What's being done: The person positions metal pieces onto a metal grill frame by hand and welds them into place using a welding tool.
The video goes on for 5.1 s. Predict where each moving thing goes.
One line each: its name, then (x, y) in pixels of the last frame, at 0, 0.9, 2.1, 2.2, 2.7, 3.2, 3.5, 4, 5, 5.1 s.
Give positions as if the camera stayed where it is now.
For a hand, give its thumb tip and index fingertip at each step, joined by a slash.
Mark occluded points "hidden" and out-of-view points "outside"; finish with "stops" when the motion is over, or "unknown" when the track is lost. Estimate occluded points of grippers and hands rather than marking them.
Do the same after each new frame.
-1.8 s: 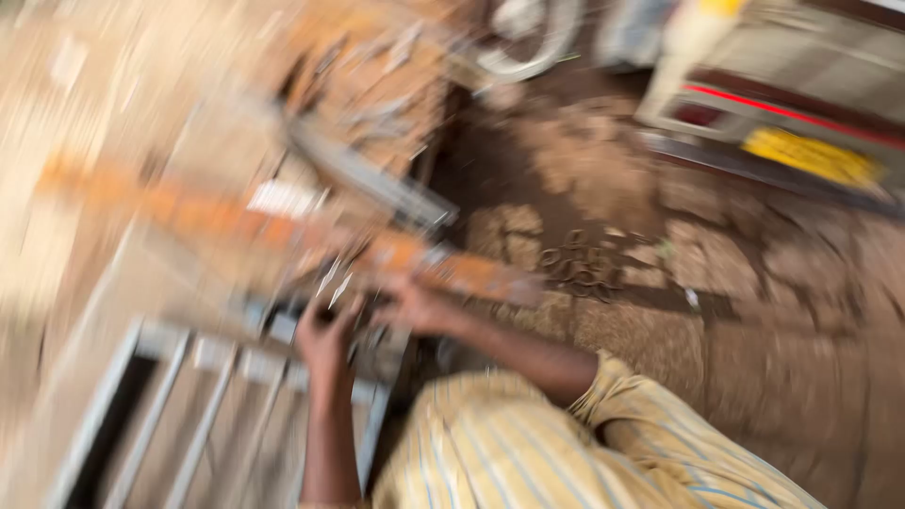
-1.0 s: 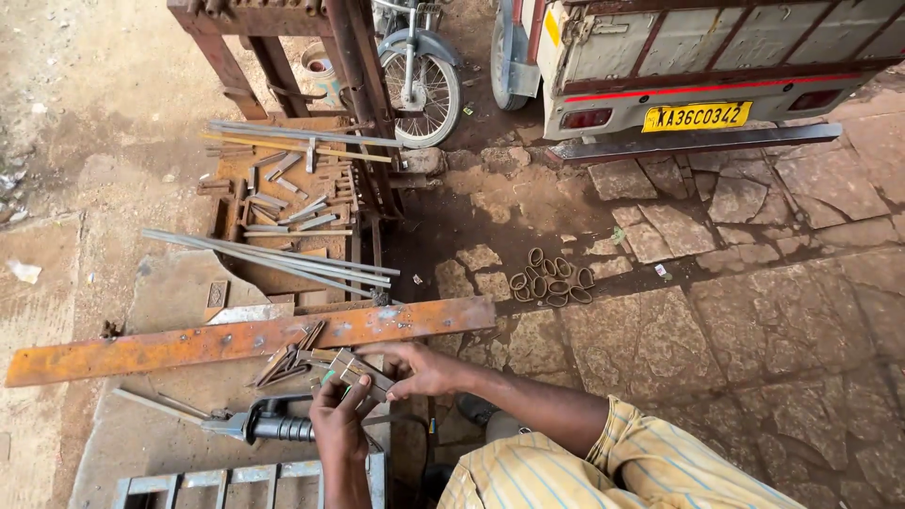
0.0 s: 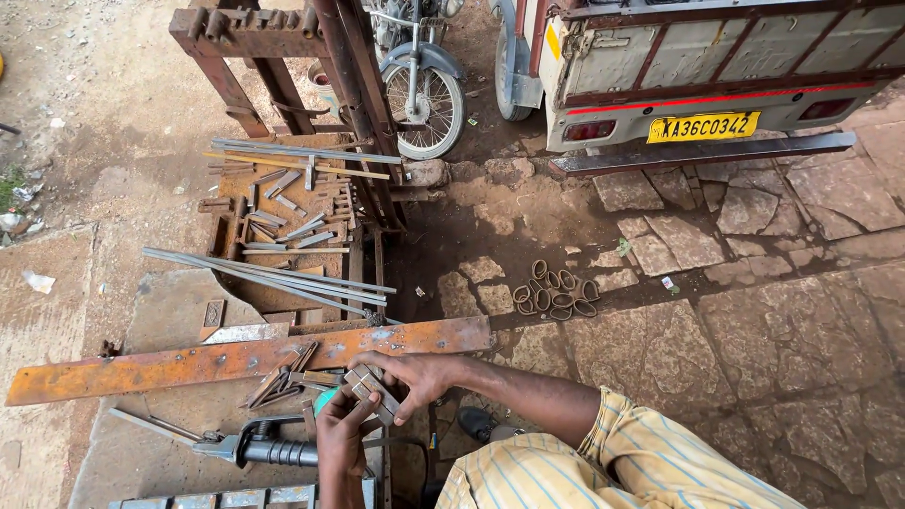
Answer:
welding electrode holder with black grip and blue jaw: (257, 450) (257, 450) (306, 399) (305, 400) (302, 422) (358, 393) (382, 429) outside outside outside
small bent metal strip: hidden hidden (328, 506) (328, 502) outside outside (331, 497) (345, 470) (348, 460) (348, 459)
small bent metal strip: (371, 390) (356, 408) hidden hidden hidden outside stops
left hand: (373, 396)/(370, 385) (378, 401)/(368, 386) (363, 443)/(353, 448) (364, 443)/(359, 449) outside (344, 476)/(344, 476) (352, 458)/(354, 453) (371, 430)/(374, 428) stops
right hand: (402, 425)/(354, 366) (410, 426)/(355, 371) (295, 360)/(297, 338) (295, 359)/(296, 337) (338, 353)/(319, 346) (399, 326)/(383, 315) (435, 357)/(423, 334) (445, 439)/(439, 413) (414, 481)/(414, 444) (412, 487)/(411, 449)

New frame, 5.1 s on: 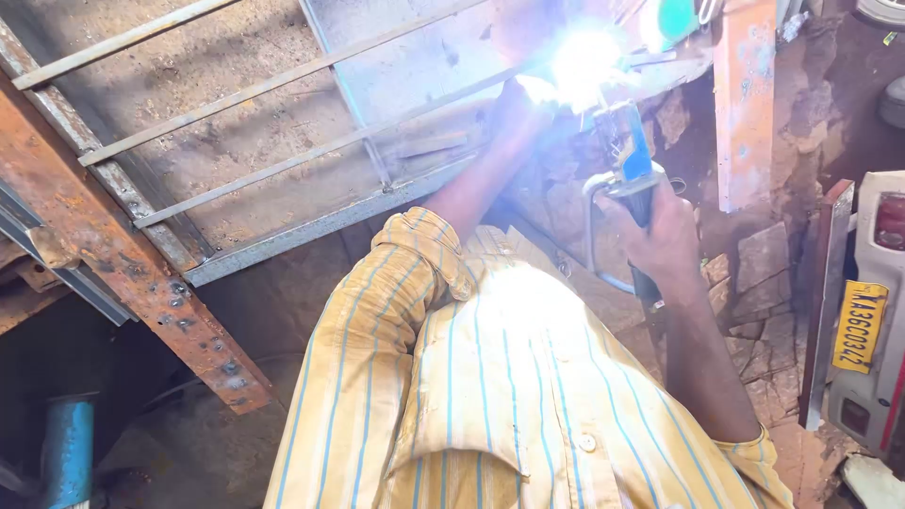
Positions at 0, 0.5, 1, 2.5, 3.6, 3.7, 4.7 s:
welding electrode holder with black grip and blue jaw: (633, 181) (612, 175) (611, 175) (687, 191) (756, 172) (768, 163) (732, 161)
small bent metal strip: (568, 94) (565, 91) (562, 88) (562, 92) (558, 75) stops
small bent metal strip: (431, 144) (431, 144) (431, 144) (431, 144) (415, 108) (453, 83) (509, 85)
left hand: (570, 100)/(557, 106) (571, 98)/(558, 98) (566, 100)/(556, 107) (559, 91)/(542, 101) (378, 119)/(374, 118) (415, 93)/(406, 85) (481, 86)/(475, 69)
right hand: (601, 202)/(627, 182) (584, 195)/(621, 177) (584, 197)/(625, 179) (661, 201)/(675, 186) (750, 170)/(733, 156) (760, 171)/(738, 154) (717, 165)/(715, 154)

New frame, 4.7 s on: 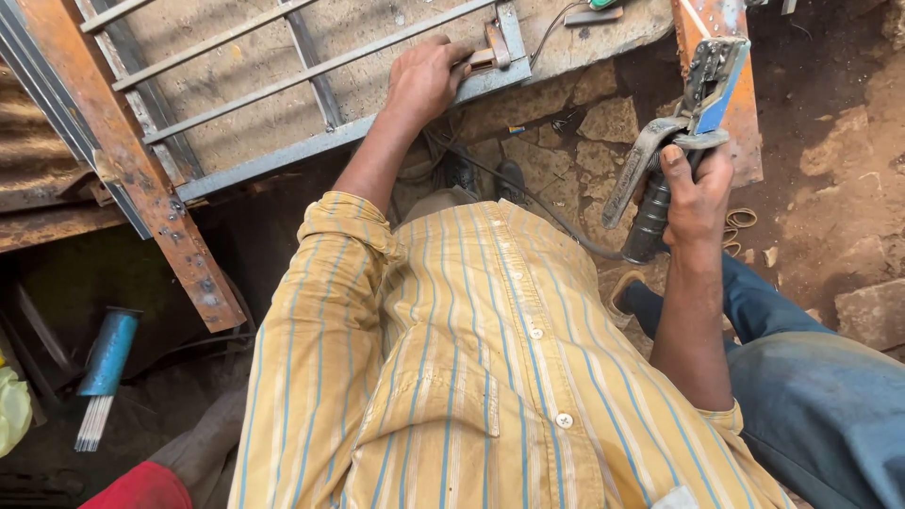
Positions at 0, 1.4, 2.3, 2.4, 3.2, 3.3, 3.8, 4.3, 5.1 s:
welding electrode holder with black grip and blue jaw: (689, 141) (683, 145) (663, 129) (655, 127) (625, 135) (630, 136) (595, 130) (591, 135) (617, 114)
small bent metal strip: (477, 59) (491, 62) (361, 114) (356, 115) (348, 112) (350, 112) (350, 112) (372, 97) (374, 100)
left hand: (467, 67)/(466, 52) (491, 102)/(470, 62) (363, 142)/(356, 118) (368, 144)/(358, 123) (373, 132)/(355, 121) (374, 136)/(344, 118) (369, 146)/(343, 143) (388, 107)/(372, 122) (386, 112)/(376, 126)
right hand: (668, 144)/(674, 135) (662, 153)/(664, 143) (644, 137)/(644, 124) (637, 136)/(639, 122) (613, 145)/(618, 123) (615, 145)/(621, 122) (578, 146)/(590, 117) (575, 148)/(583, 128) (609, 125)/(604, 110)

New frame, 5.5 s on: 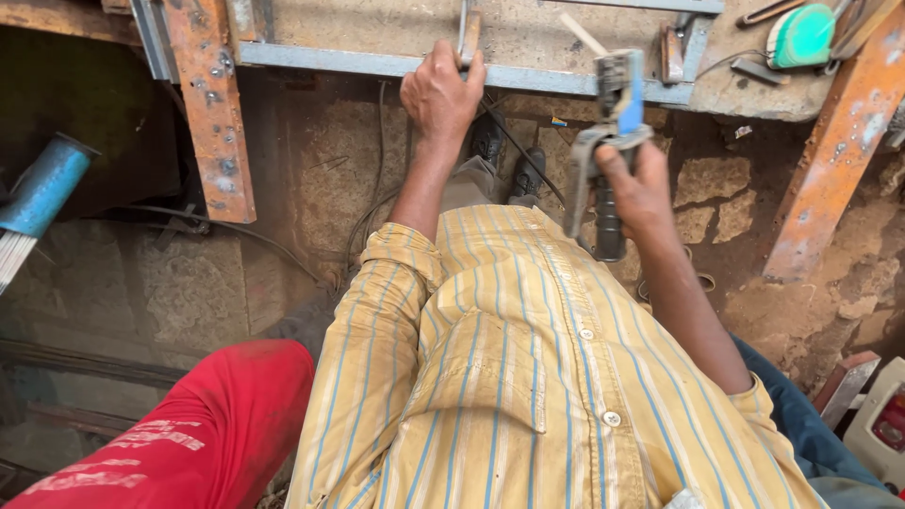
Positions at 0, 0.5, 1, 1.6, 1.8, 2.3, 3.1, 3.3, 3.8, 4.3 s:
welding electrode holder with black grip and blue jaw: (615, 144) (539, 118) (533, 116) (547, 108) (554, 107) (575, 101) (706, 225) (705, 231) (765, 275) outside
small bent metal strip: (471, 37) (468, 39) (464, 44) (464, 45) (462, 43) (460, 33) hidden hidden hidden (505, 59)
left hand: (471, 54)/(454, 64) (475, 53)/(455, 56) (477, 58)/(453, 48) (483, 57)/(452, 47) (477, 53)/(448, 25) (473, 41)/(448, 42) (435, 167)/(417, 179) (447, 162)/(427, 174) (555, 143)/(530, 139) (791, 30)/(808, 11)
right hand: (601, 146)/(601, 144) (522, 123)/(527, 126) (512, 126)/(527, 123) (538, 103)/(534, 116) (549, 85)/(535, 109) (586, 87)/(564, 94) (767, 218)/(703, 202) (762, 226)/(695, 207) (822, 282)/(748, 248) (889, 263)/outside

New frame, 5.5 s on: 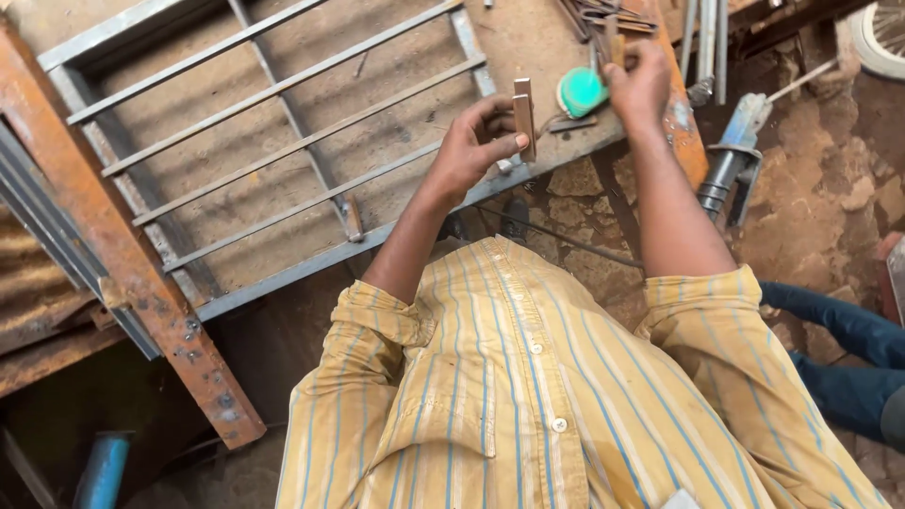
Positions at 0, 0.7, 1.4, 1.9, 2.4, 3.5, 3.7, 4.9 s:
small bent metal strip: (525, 120) (461, 165) (533, 85) (541, 97) stops
small bent metal strip: (615, 42) (523, 59) (523, 59) (537, 35) (586, 28) (535, 129) (514, 138) hidden
small bent metal strip: hidden (619, 37) (667, 68) (683, 131) (654, 113) (548, 127) (531, 136) (479, 120)
left hand: (525, 141)/(522, 106) (466, 180)/(465, 157) (527, 105)/(525, 71) (524, 50)/(513, 47) (573, 64)/(548, 39) (546, 134)/(539, 120) (528, 142)/(522, 130) (473, 119)/(472, 121)
right hand: (608, 67)/(623, 56) (639, 57)/(651, 22) (698, 80)/(695, 68) (667, 170)/(683, 131) (640, 147)/(649, 121) (545, 177)/(549, 131) (530, 184)/(534, 141) (513, 134)/(510, 119)

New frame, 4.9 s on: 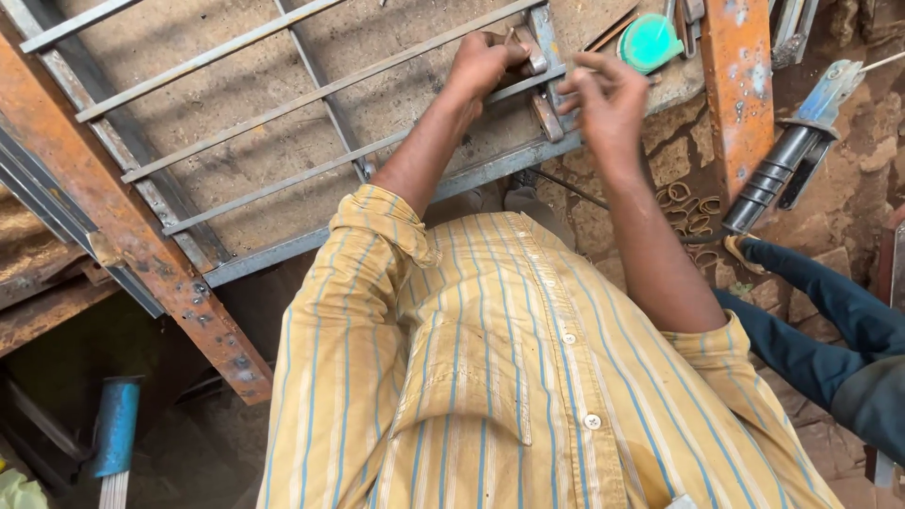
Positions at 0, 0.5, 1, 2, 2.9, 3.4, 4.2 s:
welding electrode holder with black grip and blue jaw: (799, 141) (808, 138) (816, 136) (611, 154) (573, 125) (577, 122) (679, 122)
small bent metal strip: (529, 49) (539, 48) (546, 44) (545, 51) (537, 39) (539, 36) (543, 33)
left hand: (523, 49)/(519, 51) (533, 56)/(533, 60) (542, 56)/(540, 58) (542, 62)/(538, 59) (549, 58)/(541, 55) (543, 55)/(540, 47) (542, 47)/(536, 54)
right hand: (580, 73)/(577, 54) (813, 127)/(871, 105) (790, 146)/(889, 142) (608, 170)/(643, 115) (576, 146)/(607, 93) (578, 141)/(608, 89) (701, 139)/(671, 118)

